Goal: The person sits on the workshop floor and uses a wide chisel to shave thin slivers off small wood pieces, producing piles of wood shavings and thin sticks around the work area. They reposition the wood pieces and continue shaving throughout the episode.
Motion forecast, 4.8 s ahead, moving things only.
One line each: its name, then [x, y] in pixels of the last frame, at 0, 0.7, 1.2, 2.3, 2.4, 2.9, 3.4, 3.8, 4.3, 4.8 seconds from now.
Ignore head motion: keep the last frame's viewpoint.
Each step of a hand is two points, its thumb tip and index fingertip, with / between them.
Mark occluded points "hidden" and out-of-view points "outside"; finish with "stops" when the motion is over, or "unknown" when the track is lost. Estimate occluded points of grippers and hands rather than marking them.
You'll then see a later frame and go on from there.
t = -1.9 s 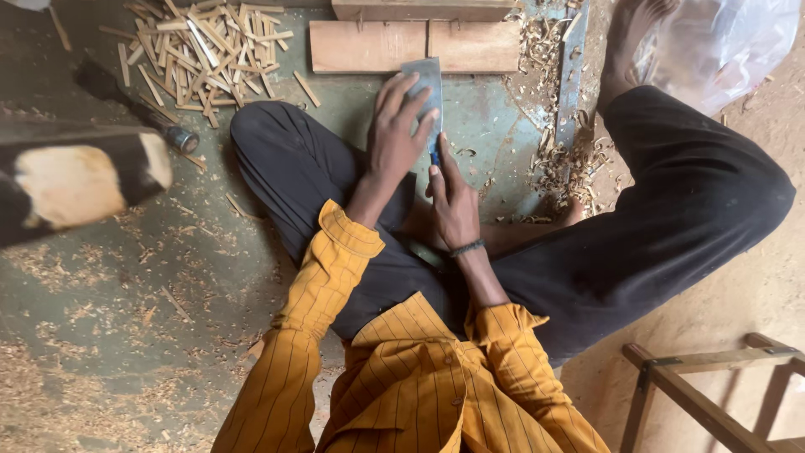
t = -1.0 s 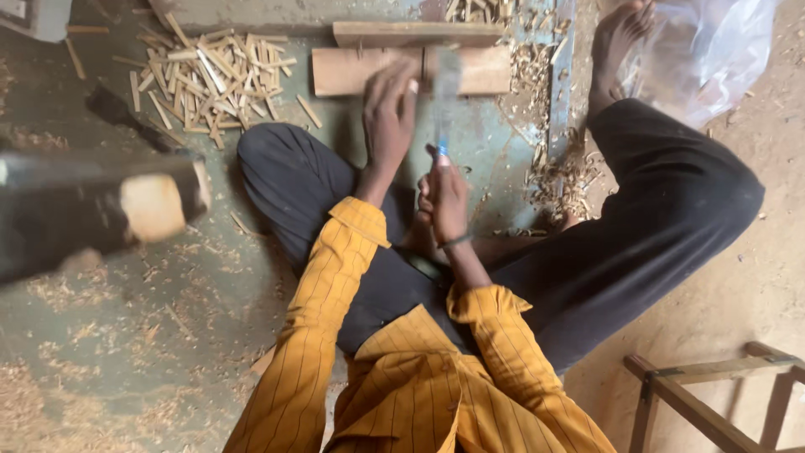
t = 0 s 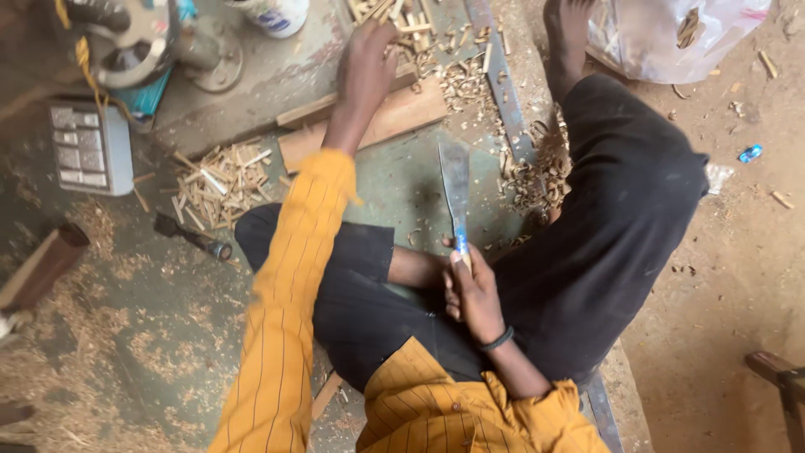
wide chisel with blue collar: [458, 211] [449, 224] [454, 221] [398, 193] [398, 186] [382, 162] [423, 184] [413, 193] [386, 194] [382, 166]
thin wooden stick: hidden [343, 109] [361, 119] [366, 115] [366, 115] [366, 115] [361, 115] [359, 118] [339, 120] [339, 120]
left hand: [392, 52]/[391, 34] [339, 114]/[333, 103] [371, 132]/[371, 124] [394, 171]/[386, 154] [396, 167]/[388, 150] [366, 146]/[364, 131] [375, 114]/[365, 110] [369, 115]/[367, 118] [386, 177]/[381, 164] [366, 155]/[363, 140]
right hand: [455, 257]/[445, 243] [442, 263]/[435, 252] [446, 256]/[444, 246] [402, 218]/[406, 190] [403, 214]/[407, 187] [398, 188]/[396, 172] [431, 219]/[431, 198] [419, 226]/[429, 193] [392, 221]/[395, 190] [391, 187]/[394, 162]

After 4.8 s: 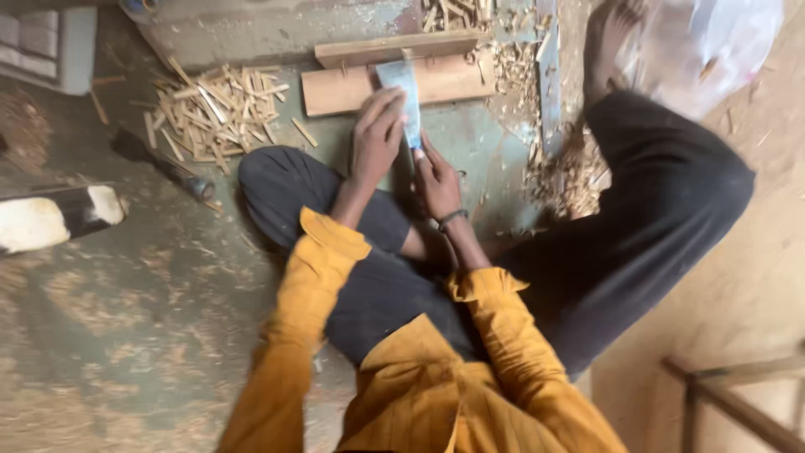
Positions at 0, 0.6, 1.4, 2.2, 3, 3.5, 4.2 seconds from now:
wide chisel with blue collar: [413, 131] [455, 166] [416, 142] [458, 157] [477, 172] [461, 180] [433, 189]
left hand: [400, 115]/[402, 98] [416, 81]/[410, 68] [417, 131]/[411, 111] [400, 90]/[392, 77] [418, 11]/outside unknown
right hand: [418, 155]/[422, 130] [456, 201]/[463, 174] [418, 162]/[426, 137] [458, 189]/[446, 177] [471, 205]/[459, 192] [455, 213]/[445, 197] [428, 221]/[425, 208]

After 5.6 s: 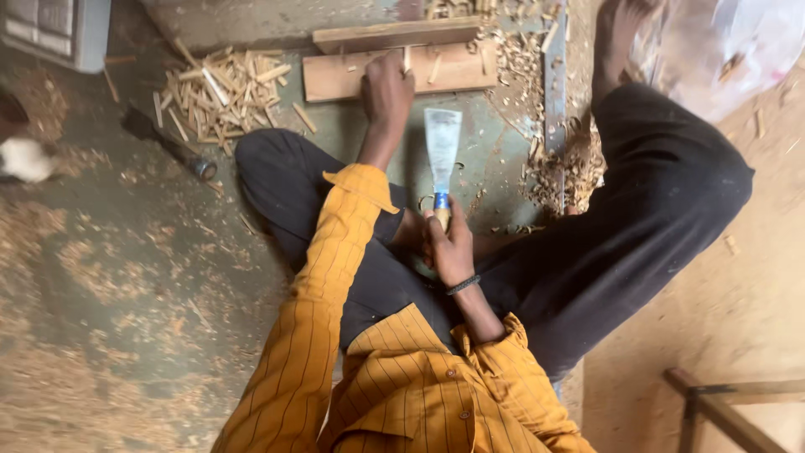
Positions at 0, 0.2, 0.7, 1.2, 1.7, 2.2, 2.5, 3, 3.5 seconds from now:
wide chisel with blue collar: [441, 179] [444, 161] [413, 158] [415, 125] [434, 169] [409, 140] [412, 118] [438, 123] [466, 152]
left hand: [408, 67]/[399, 66] [407, 73]/[401, 66] [428, 146]/[419, 119] [431, 107]/[423, 79] [399, 89]/[403, 72] [411, 127]/[410, 106] [414, 108]/[416, 87] [398, 58]/[398, 43] [409, 51]/[404, 35]
right hand: [428, 214]/[437, 195] [436, 204]/[464, 173] [411, 187]/[425, 155] [416, 153]/[429, 128] [432, 198]/[441, 172] [410, 162]/[420, 129] [414, 153]/[421, 125] [436, 155]/[421, 150] [462, 190]/[449, 177]

